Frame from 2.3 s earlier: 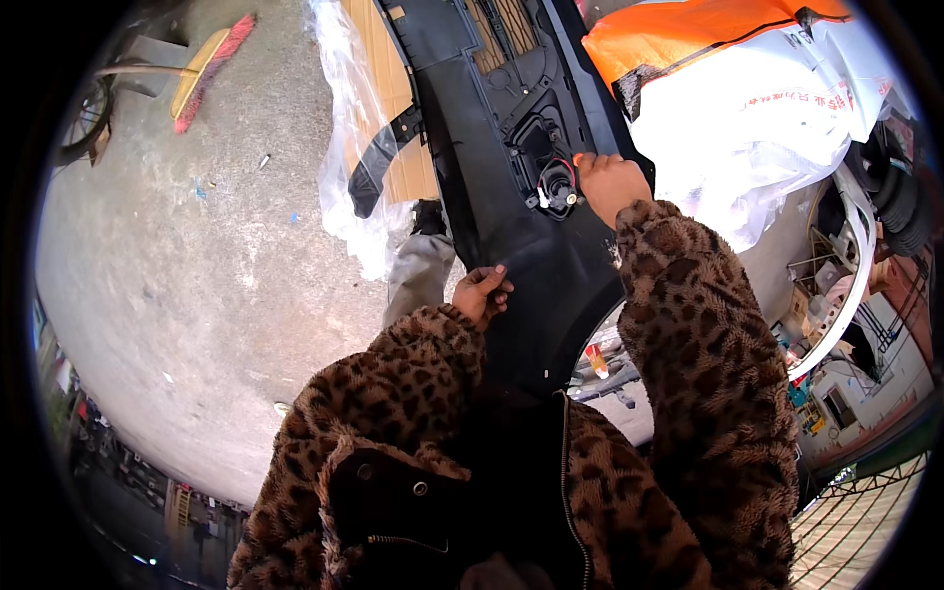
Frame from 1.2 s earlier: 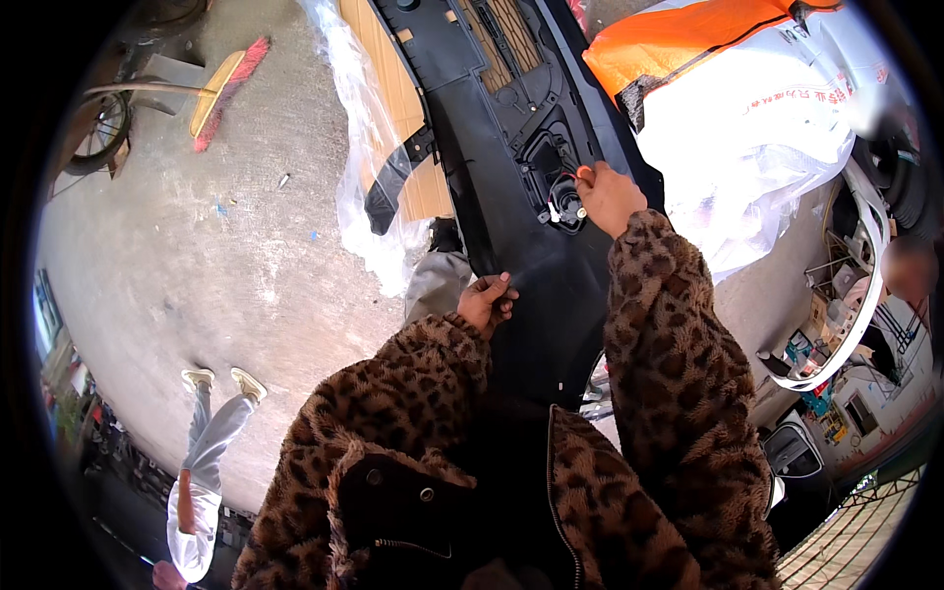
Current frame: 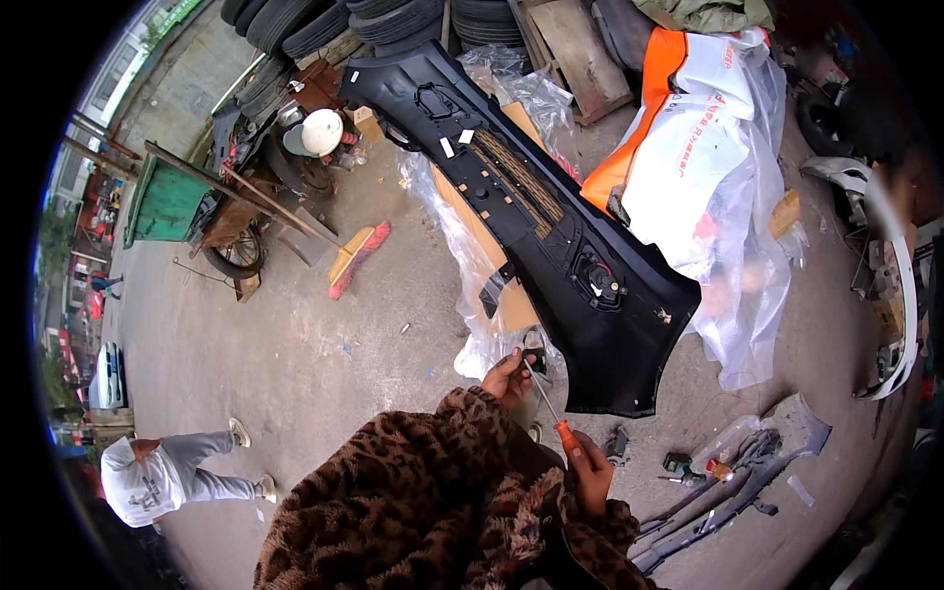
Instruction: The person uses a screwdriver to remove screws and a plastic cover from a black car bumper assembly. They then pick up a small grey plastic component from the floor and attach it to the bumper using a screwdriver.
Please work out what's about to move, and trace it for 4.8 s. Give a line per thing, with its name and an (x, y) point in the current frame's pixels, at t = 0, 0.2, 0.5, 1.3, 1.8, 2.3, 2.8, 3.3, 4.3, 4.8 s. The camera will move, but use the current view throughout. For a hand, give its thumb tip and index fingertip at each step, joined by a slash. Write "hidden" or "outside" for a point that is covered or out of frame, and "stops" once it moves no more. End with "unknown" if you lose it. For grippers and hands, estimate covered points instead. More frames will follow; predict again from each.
orange-handled screwdriver: (562, 428) (574, 466) (535, 473) (313, 359) (463, 283) (524, 260) (467, 207) (446, 195) (417, 196) (410, 195)
left hand: (515, 348)/(521, 356) (530, 367)/(536, 377) (477, 366)/(488, 372) (291, 303)/(297, 307) (425, 190)/(428, 201) (510, 161)/(510, 174) (496, 130)/(495, 141) (455, 134)/(461, 142) (427, 169)/(433, 171) (423, 173)/(429, 175)
right hand: (578, 448)/(576, 435) (587, 490)/(585, 476) (545, 500)/(548, 479) (322, 387)/(326, 363) (450, 323)/(465, 290) (505, 286)/(529, 272) (439, 235)/(472, 225) (424, 223)/(455, 214) (402, 230)/(426, 208) (402, 227)/(420, 204)

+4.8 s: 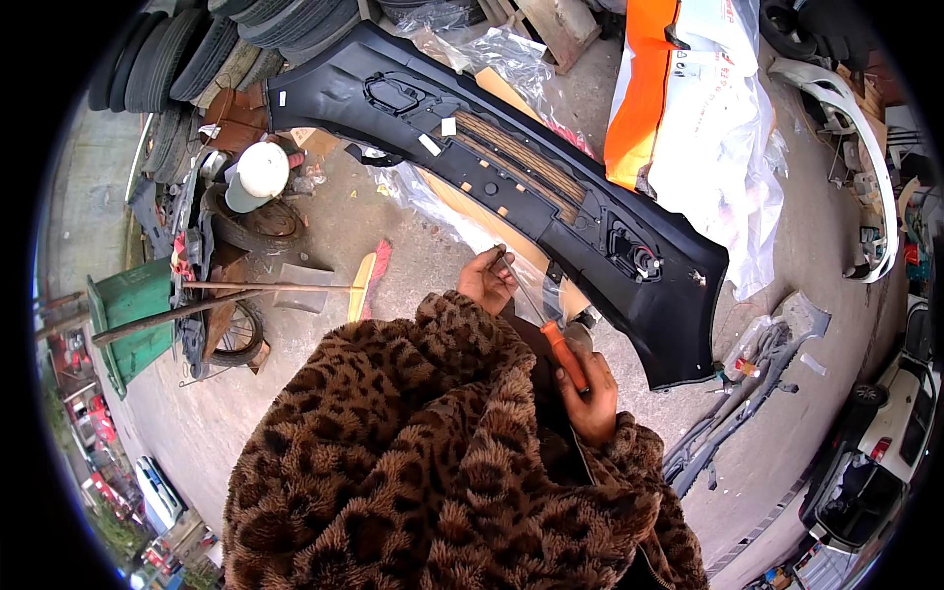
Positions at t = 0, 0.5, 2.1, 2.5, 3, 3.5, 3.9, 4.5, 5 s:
orange-handled screwdriver: (550, 329) (538, 323) (523, 322) (518, 321) (524, 320) (637, 317) (628, 273) (624, 259) (624, 258)
small metal screw: (501, 255) (495, 252) (470, 247) (465, 249) (476, 244) (606, 261) (600, 258) (597, 262) (610, 262)
left hand: (497, 250)/(502, 249) (488, 244)/(494, 246) (466, 242)/(470, 245) (462, 242)/(468, 246) (473, 238)/(480, 241) (602, 249)/(608, 254) (598, 252)/(602, 258) (594, 254)/(599, 260) (605, 258)/(612, 262)
right hand: (564, 372)/(574, 344) (555, 366)/(563, 338) (531, 363)/(547, 335) (527, 363)/(542, 333) (531, 366)/(547, 336) (627, 355)/(642, 325) (627, 297)/(632, 274) (624, 274)/(626, 259) (630, 264)/(625, 264)

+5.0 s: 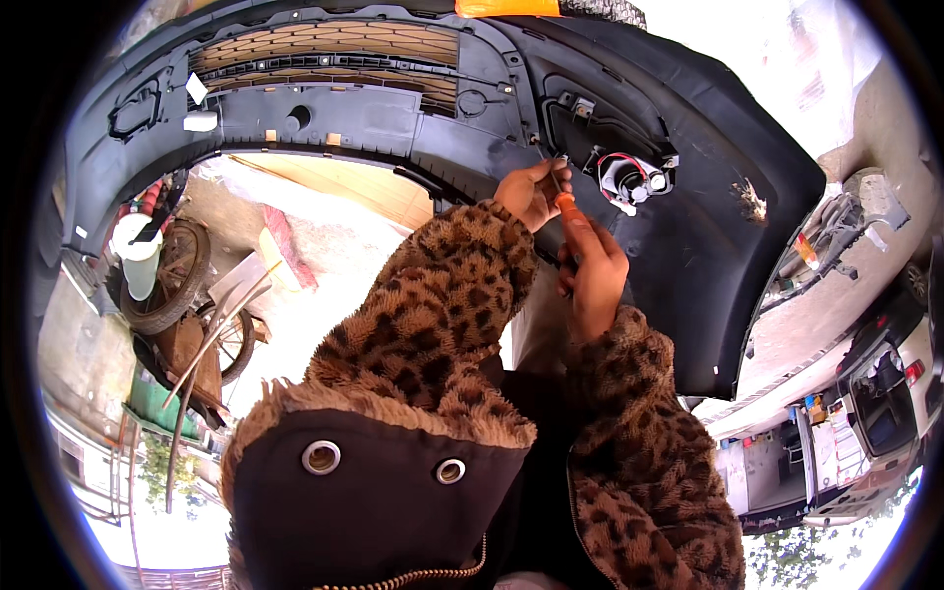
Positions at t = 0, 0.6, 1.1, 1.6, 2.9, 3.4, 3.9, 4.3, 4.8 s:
orange-handled screwdriver: (566, 204) (572, 204) (580, 193) (584, 190) (578, 188) (559, 182) (561, 174) (546, 171) (558, 173)
left hand: (542, 158)/(558, 166) (562, 173)/(576, 179) (529, 209)/(549, 213) (427, 347)/(394, 329) (423, 321)/(392, 318) stops
right hand: (579, 225)/(570, 213) (587, 217)/(580, 224) (602, 185)/(602, 189) (603, 186)/(589, 202) (582, 180)/(591, 201) (560, 203)/(582, 195) (576, 196)/(583, 175) (551, 178)/(559, 190) (562, 165)/(567, 173)

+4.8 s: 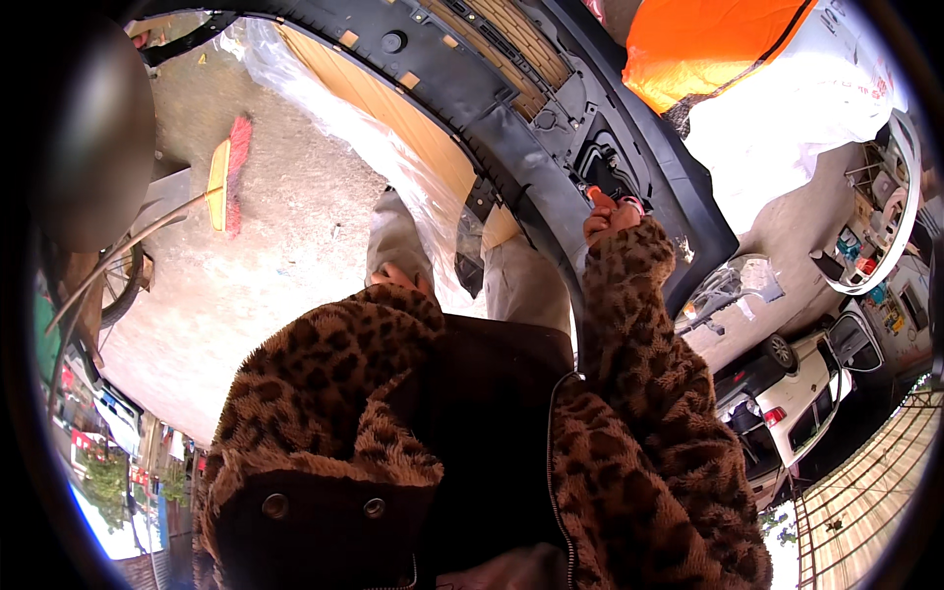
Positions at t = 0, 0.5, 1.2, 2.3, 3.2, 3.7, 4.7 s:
orange-handled screwdriver: (596, 195) (587, 193) (592, 192) (547, 355) (446, 398) hidden hidden
left hand: (422, 275)/(386, 269) (413, 279)/(377, 269) (414, 274)/(380, 266) (394, 212)/(374, 194) (457, 421)/(458, 401) (522, 379)/(517, 365) (527, 405)/(524, 390)
right hand: (605, 191)/(598, 197) (590, 211)/(590, 194) (594, 208)/(595, 193) (544, 370)/(549, 350) (407, 436)/(403, 429) (457, 417)/(452, 405) (555, 403)/(556, 392)

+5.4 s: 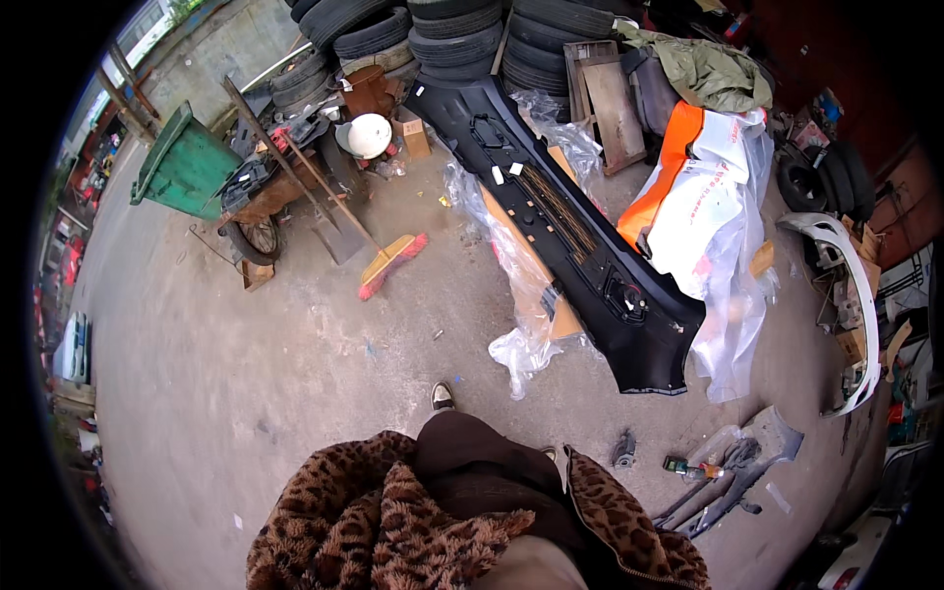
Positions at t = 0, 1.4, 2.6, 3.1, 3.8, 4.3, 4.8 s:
orange-handled screwdriver: hidden (385, 129) (492, 124) (500, 136) (490, 128) (490, 133) (489, 137)
left hand: (383, 446)/(377, 440) (393, 119)/(391, 129) (496, 187)/(478, 183) (500, 183)/(483, 181) (497, 186)/(480, 182) (495, 183)/(479, 180) (495, 191)/(483, 189)
right hand: (567, 459)/(574, 458) (416, 135)/(421, 150) (498, 130)/(499, 137) (502, 141)/(505, 147) (497, 134)/(499, 142) (496, 137)/(499, 144) (493, 141)/(494, 150)

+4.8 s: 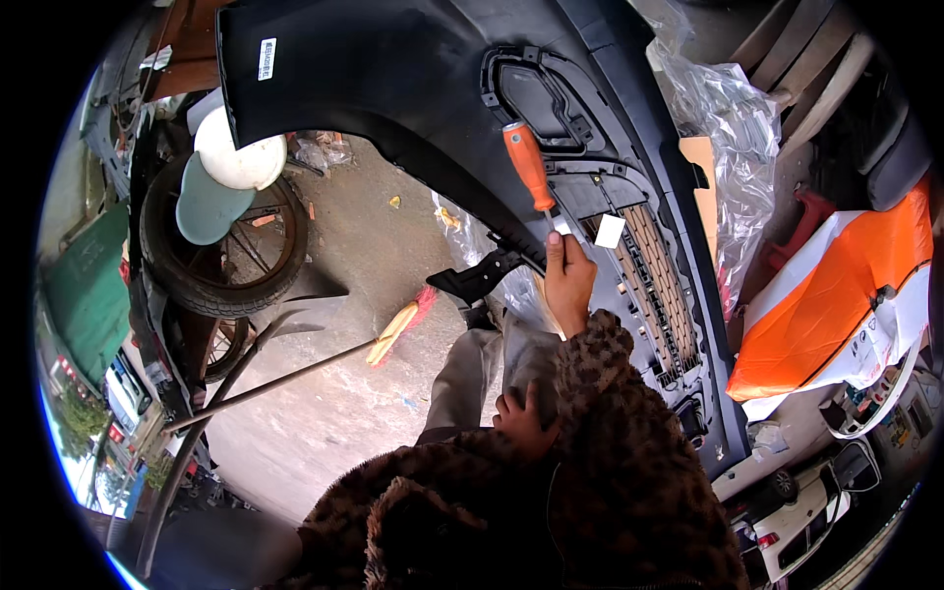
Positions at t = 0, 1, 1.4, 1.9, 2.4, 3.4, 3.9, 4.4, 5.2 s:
orange-handled screwdriver: (535, 183) (531, 289) (521, 237) (534, 82) (554, 129) (516, 110) (509, 293) (504, 301) (511, 299)
left hand: (551, 418)/(527, 384) (494, 119)/(509, 107) (486, 122)/(505, 113) outside outside outside (515, 135)/(530, 115) (512, 132)/(527, 105) (499, 143)/(517, 122)
right hand: (550, 236)/(552, 254) (512, 332)/(490, 341) (484, 282)/(462, 291) (482, 104)/(476, 96) (510, 116)/(504, 105) (474, 118)/(458, 113) (475, 330)/(450, 337) (473, 343)/(449, 346) (479, 339)/(456, 345)

